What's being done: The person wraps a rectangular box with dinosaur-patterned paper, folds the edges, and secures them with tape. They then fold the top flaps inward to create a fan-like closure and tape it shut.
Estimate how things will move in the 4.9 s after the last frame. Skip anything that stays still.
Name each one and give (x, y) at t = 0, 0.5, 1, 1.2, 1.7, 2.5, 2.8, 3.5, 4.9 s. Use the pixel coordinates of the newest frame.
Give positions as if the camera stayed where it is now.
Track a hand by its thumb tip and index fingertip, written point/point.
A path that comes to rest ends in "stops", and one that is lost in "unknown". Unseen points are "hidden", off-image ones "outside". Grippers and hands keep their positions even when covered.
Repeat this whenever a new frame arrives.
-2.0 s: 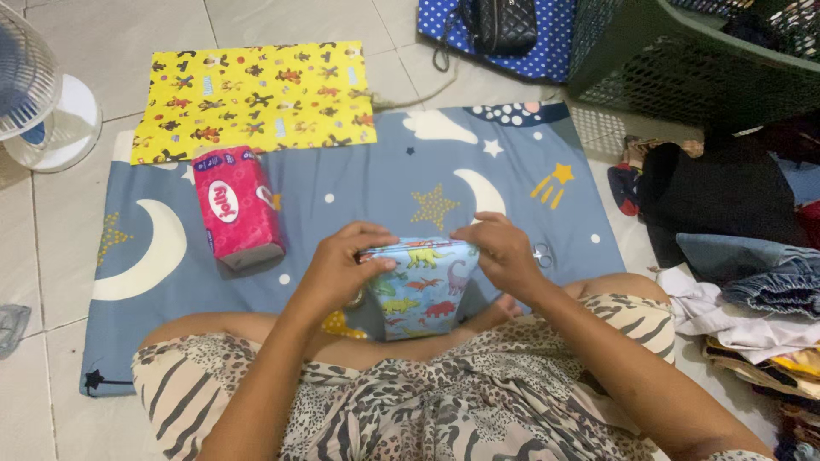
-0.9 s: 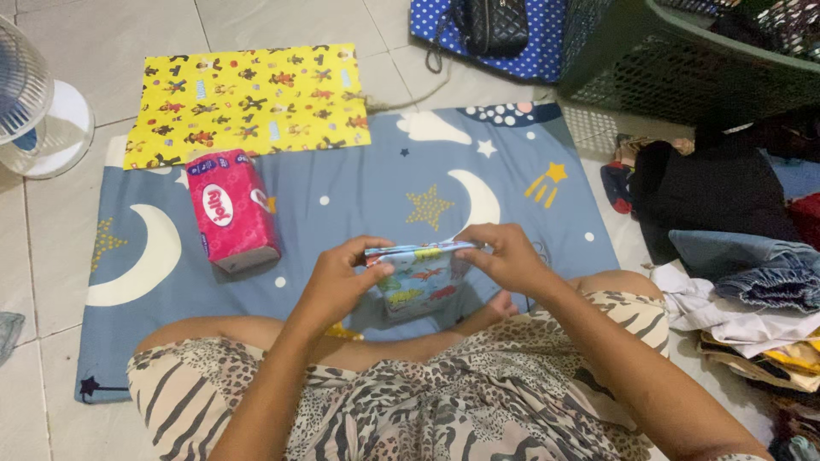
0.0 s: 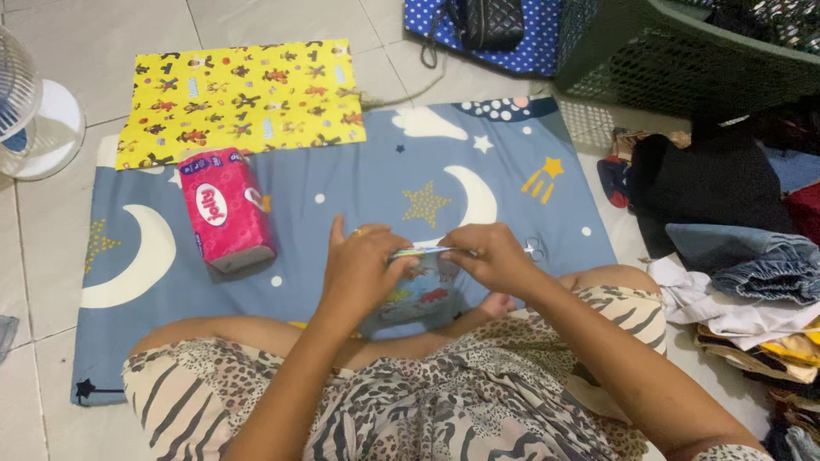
left hand: (416, 260)/(410, 245) (415, 257)/(408, 254) (413, 267)/(414, 258) (404, 268)/(411, 253) (397, 269)/(402, 254) (404, 267)/(407, 259) (400, 271)/(410, 259) (371, 274)/(393, 252) (402, 269)/(409, 234)

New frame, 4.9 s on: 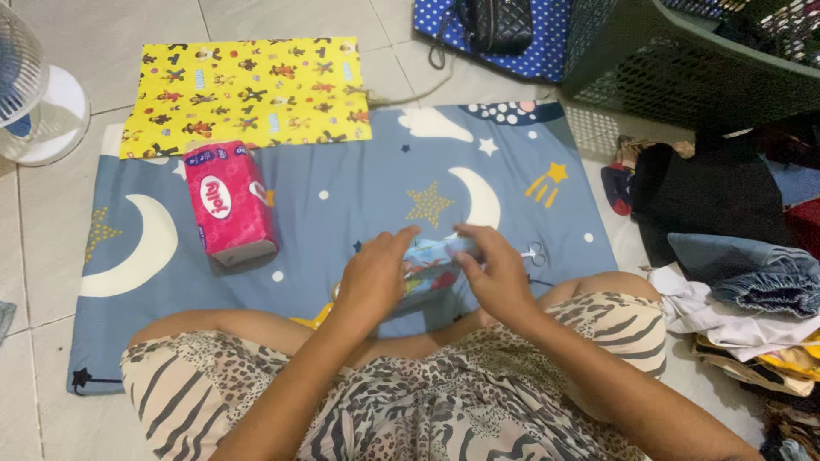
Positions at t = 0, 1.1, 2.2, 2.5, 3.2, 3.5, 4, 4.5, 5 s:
box wrapped in blue dinosaur paper: (427, 269) (424, 271) (418, 275) (418, 281) (426, 273) (426, 261) (412, 259) (405, 263) (417, 260)
left hand: (407, 267)/(414, 232) (392, 268)/(415, 236) (410, 277)/(407, 258) (410, 280)/(408, 266) (417, 284)/(421, 266) (415, 279)/(425, 261) (415, 252)/(411, 242) (412, 247)/(420, 239) (411, 263)/(410, 246)
right hand: (461, 258)/(461, 231) (472, 226)/(463, 234) (440, 266)/(438, 246) (435, 263)/(437, 256) (447, 276)/(443, 265) (446, 270)/(438, 263) (440, 254)/(429, 239) (431, 266)/(423, 236) (430, 259)/(424, 235)

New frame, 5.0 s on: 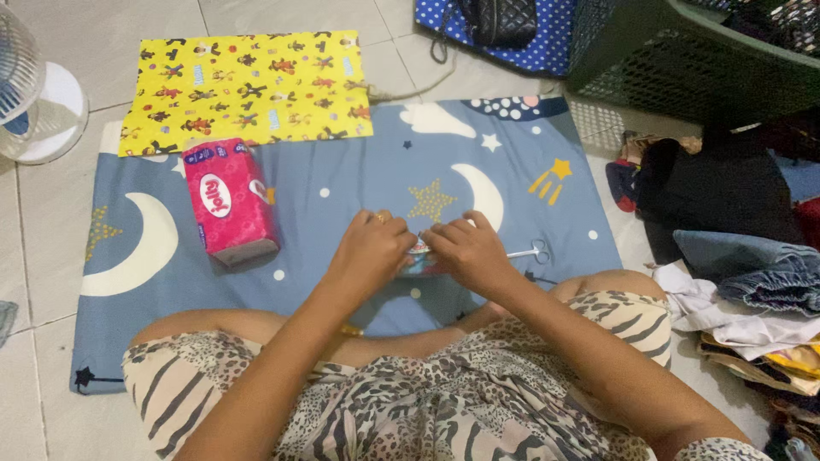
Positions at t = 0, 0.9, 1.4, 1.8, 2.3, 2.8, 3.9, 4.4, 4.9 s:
box wrapped in blue dinosaur paper: (418, 259) (414, 258) (434, 250) (440, 242) (442, 239) (432, 251) (419, 274) (418, 270) (411, 272)
left hand: (411, 262)/(410, 245) (401, 255)/(404, 242) (408, 253)/(412, 243) (429, 258)/(418, 246) (430, 260)/(424, 242) (422, 257)/(420, 243) (408, 256)/(413, 244) (397, 256)/(396, 234) (404, 262)/(381, 224)
right hand: (430, 258)/(424, 234) (434, 262)/(434, 237) (463, 235)/(461, 216) (462, 238)/(463, 204) (461, 234)/(462, 195) (450, 252)/(444, 225) (444, 256)/(444, 245) (445, 248)/(443, 238) (433, 262)/(424, 250)

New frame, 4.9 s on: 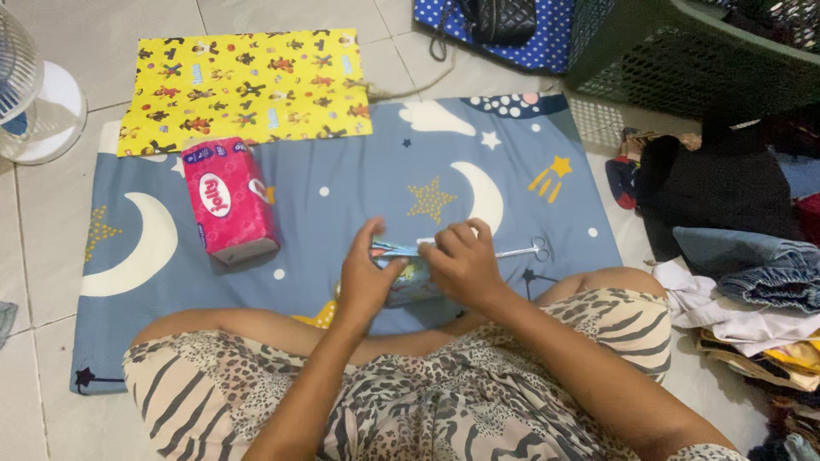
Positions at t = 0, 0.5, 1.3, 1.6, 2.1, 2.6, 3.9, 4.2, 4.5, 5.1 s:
box wrapped in blue dinosaur paper: (410, 270) (408, 266) (411, 269) (413, 277) (413, 282) (409, 234) (423, 232) (427, 232) (426, 231) (428, 238)
left hand: (403, 260)/(380, 223) (397, 267)/(398, 251) (407, 239)/(412, 249) (408, 259)/(426, 252) (418, 325)/(428, 286) (421, 279)/(416, 254) (409, 224)/(416, 218) (425, 228)/(417, 215) (426, 230)/(422, 213) (429, 238)/(436, 212)
right hand: (432, 260)/(423, 248) (427, 267)/(421, 256) (442, 279)/(429, 260) (445, 273)/(436, 246) (439, 274)/(442, 240) (442, 243)/(448, 198) (442, 237)/(432, 221) (441, 246)/(435, 222) (445, 236)/(457, 210) (459, 213)/(455, 206)

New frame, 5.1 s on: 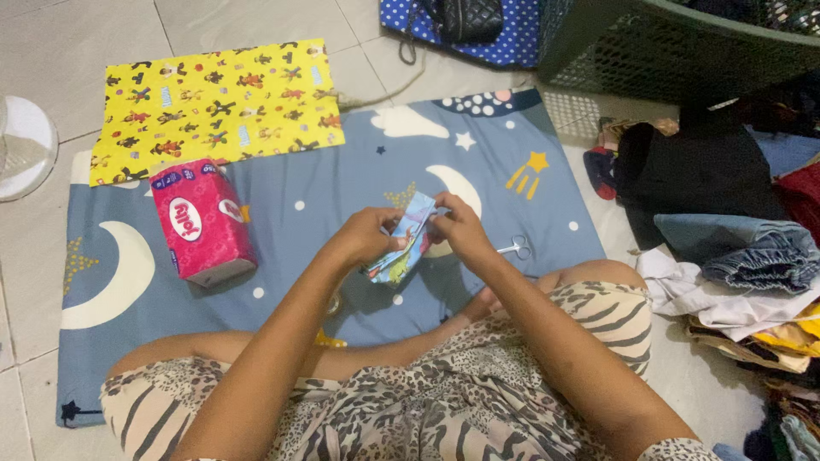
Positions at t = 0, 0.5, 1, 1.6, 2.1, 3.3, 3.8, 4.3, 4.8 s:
left hand: (403, 247)/(410, 219) (405, 246)/(406, 218) (405, 249)/(393, 217) (399, 238)/(393, 221) (400, 246)/(389, 226) (385, 233)/(382, 212) (389, 257)/(382, 201) (414, 296)/(394, 229) (418, 293)/(389, 238)
right hand: (434, 219)/(430, 211) (436, 210)/(425, 209) (419, 221)/(425, 204) (414, 212)/(420, 202) (409, 217)/(412, 199) (417, 265)/(397, 231) (397, 258)/(401, 225) (396, 260)/(403, 231) (438, 223)/(437, 191)

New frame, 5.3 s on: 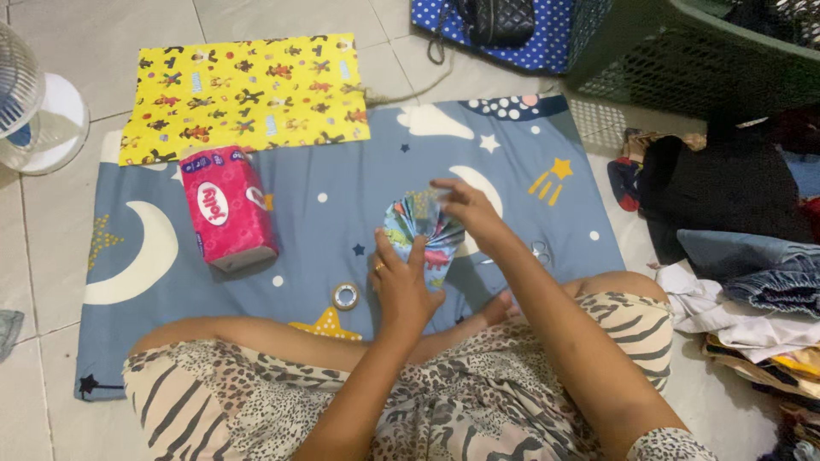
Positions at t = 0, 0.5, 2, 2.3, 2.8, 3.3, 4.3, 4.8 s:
box wrapped in blue dinosaur paper: (423, 239) (425, 246) (425, 252) (429, 254) (423, 243) (393, 226) (369, 224) (423, 254)
small roll of clear tape: (345, 296) (345, 296) (345, 296) (345, 296) (345, 296) (345, 296) (442, 230) (439, 204)
left hand: (440, 291)/(422, 236) (441, 294)/(427, 252) (440, 300)/(429, 243) (443, 298)/(424, 241) (440, 296)/(424, 239) (416, 271)/(388, 216) (396, 269)/(365, 218) (417, 303)/(421, 248)
right hand: (444, 208)/(433, 185) (405, 217)/(397, 208) (386, 230)/(382, 231) (390, 230)/(369, 227) (448, 227)/(447, 225) (465, 212)/(459, 220) (437, 235)/(443, 235) (459, 207)/(449, 204)

